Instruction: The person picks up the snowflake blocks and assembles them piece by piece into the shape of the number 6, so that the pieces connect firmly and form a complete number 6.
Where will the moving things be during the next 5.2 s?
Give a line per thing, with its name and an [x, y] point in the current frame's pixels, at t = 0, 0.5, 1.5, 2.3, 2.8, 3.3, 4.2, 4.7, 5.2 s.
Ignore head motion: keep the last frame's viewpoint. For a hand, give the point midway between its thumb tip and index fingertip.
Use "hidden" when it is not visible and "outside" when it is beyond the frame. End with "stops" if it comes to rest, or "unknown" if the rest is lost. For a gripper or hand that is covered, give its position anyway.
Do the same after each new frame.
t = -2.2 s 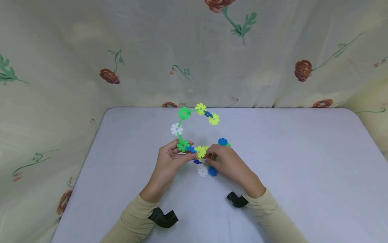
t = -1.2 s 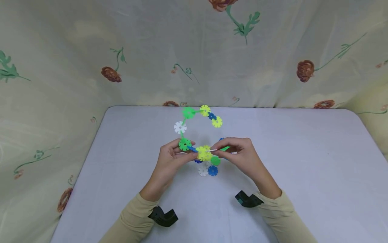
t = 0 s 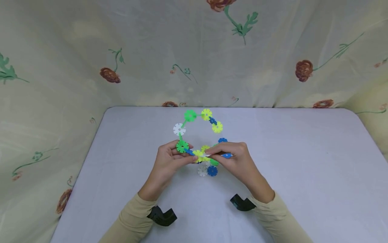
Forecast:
multicolored snowflake block assembly: [197, 134] [193, 130] [194, 131] [192, 129] [193, 129] [194, 130] [195, 131] [195, 130] [189, 132]
white snowflake block: [207, 155] [206, 149] [206, 150] [205, 148] [205, 148] [206, 150] [205, 150] [204, 150] [196, 153]
dark blue snowflake block: [197, 161] [197, 161] [196, 161] [219, 142] [216, 144] [214, 147] [213, 146] [213, 146] [205, 151]
right hand: [210, 154] [203, 156] [201, 157] [221, 140] [217, 142] [217, 145] [214, 144] [210, 148] [203, 152]

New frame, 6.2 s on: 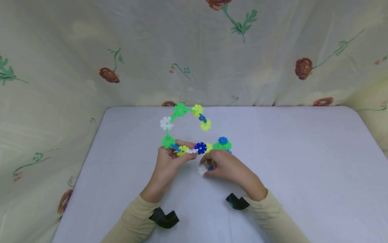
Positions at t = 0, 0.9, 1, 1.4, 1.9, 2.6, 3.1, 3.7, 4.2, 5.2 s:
multicolored snowflake block assembly: [186, 130] [187, 130] [187, 130] [188, 131] [188, 131] [190, 132] [191, 134] [195, 139] [194, 140] [186, 131]
white snowflake block: [192, 151] [192, 152] [192, 152] [193, 152] [193, 152] [194, 154] [193, 155] [195, 161] [194, 161] [189, 153]
dark blue snowflake block: [201, 148] [201, 149] [201, 149] [202, 150] [202, 151] [203, 153] [202, 155] [202, 161] [202, 162] [198, 151]
white snowflake block: [202, 169] [204, 170] [207, 165] [216, 141] [212, 142] [213, 146] [211, 150] [211, 159] [209, 160] [205, 146]
left hand: [199, 148] [200, 149] [199, 149] [200, 149] [201, 150] [202, 151] [202, 153] [203, 159] [203, 159] [199, 150]
right hand: [206, 168] [209, 165] [210, 159] [219, 142] [216, 142] [216, 146] [214, 149] [215, 157] [213, 157] [211, 166]

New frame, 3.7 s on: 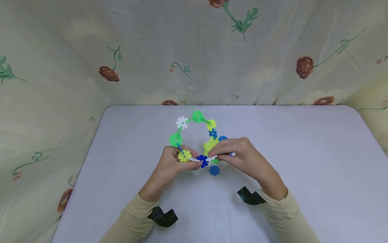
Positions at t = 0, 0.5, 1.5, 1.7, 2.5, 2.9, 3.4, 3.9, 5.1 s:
multicolored snowflake block assembly: [195, 138] [194, 139] [186, 130] [186, 130] [187, 130] [187, 130] [189, 131] [190, 133] [193, 134]
white snowflake block: [195, 160] [194, 160] [189, 152] [189, 152] [189, 153] [189, 152] [191, 153] stops
dark blue snowflake block: [202, 161] [202, 161] [198, 151] [198, 151] [198, 151] [198, 151] [199, 153] stops
white snowflake block: [211, 159] [210, 159] [206, 146] [206, 146] [206, 146] [206, 147] [207, 149] [206, 149] [208, 152]
white snowflake block: [210, 163] [210, 163] [210, 163] [210, 164] [210, 161] [218, 139] [214, 143] [213, 144] [215, 147]
left hand: [204, 158] [204, 158] [199, 150] [199, 150] [200, 150] [199, 150] [201, 151] [200, 153] [202, 154]
right hand: [215, 156] [213, 157] [211, 165] [211, 163] [213, 158] [221, 136] [218, 139] [217, 141] [219, 135]

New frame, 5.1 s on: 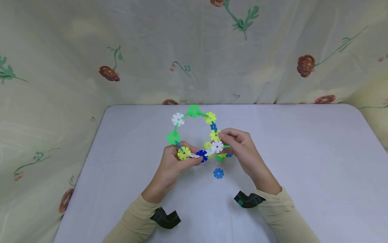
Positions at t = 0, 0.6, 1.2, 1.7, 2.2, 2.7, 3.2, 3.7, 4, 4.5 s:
white snowflake block: [193, 155] [191, 154] [182, 151] [181, 153] [181, 153] [181, 153] [181, 153] [181, 153] stops
dark blue snowflake block: [201, 156] [199, 155] [190, 153] [188, 154] [188, 154] [188, 155] [188, 155] [189, 155] stops
white snowflake block: [210, 152] [208, 151] [199, 151] [197, 153] [197, 154] [197, 154] [196, 154] [198, 154] [198, 155] [200, 157]
white snowflake block: [217, 146] [215, 147] [207, 148] [205, 149] [206, 150] [206, 151] [206, 151] [206, 151] [208, 152] [209, 155]
light blue snowflake block: [218, 173] [218, 173] [218, 173] [218, 173] [218, 173] [218, 173] [219, 173] [218, 162] [226, 136] [218, 145]
right hand: [220, 134] [220, 138] [214, 139] [214, 141] [216, 140] [215, 147] [221, 170] [221, 159] [228, 134] [223, 142]

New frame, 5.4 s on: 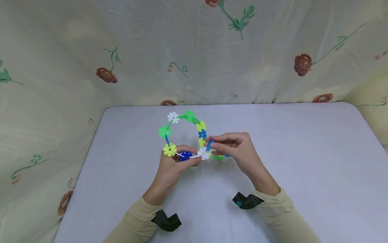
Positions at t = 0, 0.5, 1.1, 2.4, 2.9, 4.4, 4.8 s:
multicolored snowflake block assembly: [185, 136] [183, 136] [186, 136] [193, 137] [197, 131] [201, 142] [203, 145]
white snowflake block: [179, 155] [177, 154] [179, 156] [181, 157] [183, 148] [187, 159] [187, 161]
dark blue snowflake block: [186, 157] [183, 156] [186, 158] [187, 159] [190, 151] [193, 163] [194, 166]
white snowflake block: [194, 157] [192, 156] [195, 158] [196, 160] [199, 152] [203, 163] [203, 166]
white snowflake block: [204, 153] [202, 154] [205, 155] [206, 158] [207, 152] [210, 162] [211, 166]
light blue snowflake block: [209, 145] [206, 146] [210, 147] [211, 152] [213, 145] [217, 157] [218, 160]
left hand: [203, 153] [201, 153] [205, 155] [206, 157] [198, 142] [184, 136] [186, 137]
right hand: [214, 142] [210, 143] [215, 137] [219, 143] [221, 139] [222, 136] [226, 144]

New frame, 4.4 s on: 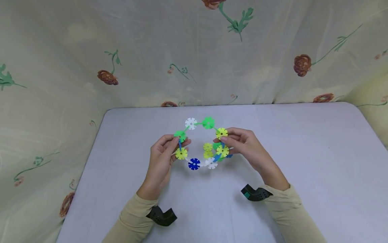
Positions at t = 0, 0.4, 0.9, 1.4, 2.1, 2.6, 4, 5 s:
multicolored snowflake block assembly: [202, 143] [203, 145] [206, 149] [212, 157] [219, 177] [216, 179] [211, 160] [204, 162]
white snowflake block: [187, 160] [188, 162] [189, 164] [195, 171] [196, 182] [193, 182] [195, 173] [187, 174]
dark blue snowflake block: [194, 164] [194, 166] [195, 169] [201, 176] [199, 190] [195, 191] [201, 179] [192, 179]
white snowflake block: [203, 164] [203, 166] [204, 170] [210, 178] [207, 197] [202, 199] [209, 182] [201, 182]
white snowflake block: [211, 163] [212, 166] [213, 171] [218, 179] [215, 202] [210, 203] [218, 181] [208, 183]
light blue snowflake block: [217, 158] [218, 161] [220, 165] [225, 175] [224, 200] [219, 202] [224, 177] [215, 179]
yellow snowflake block: hidden hidden hidden [223, 143] [208, 145] [207, 148] [193, 140] [188, 140]
left hand: [185, 137] [186, 138] [189, 139] [196, 144] [206, 154] [205, 154] [196, 141] [194, 140]
right hand: [223, 137] [226, 145] [226, 151] [229, 139] [215, 142] [214, 145] [233, 147] [231, 153]

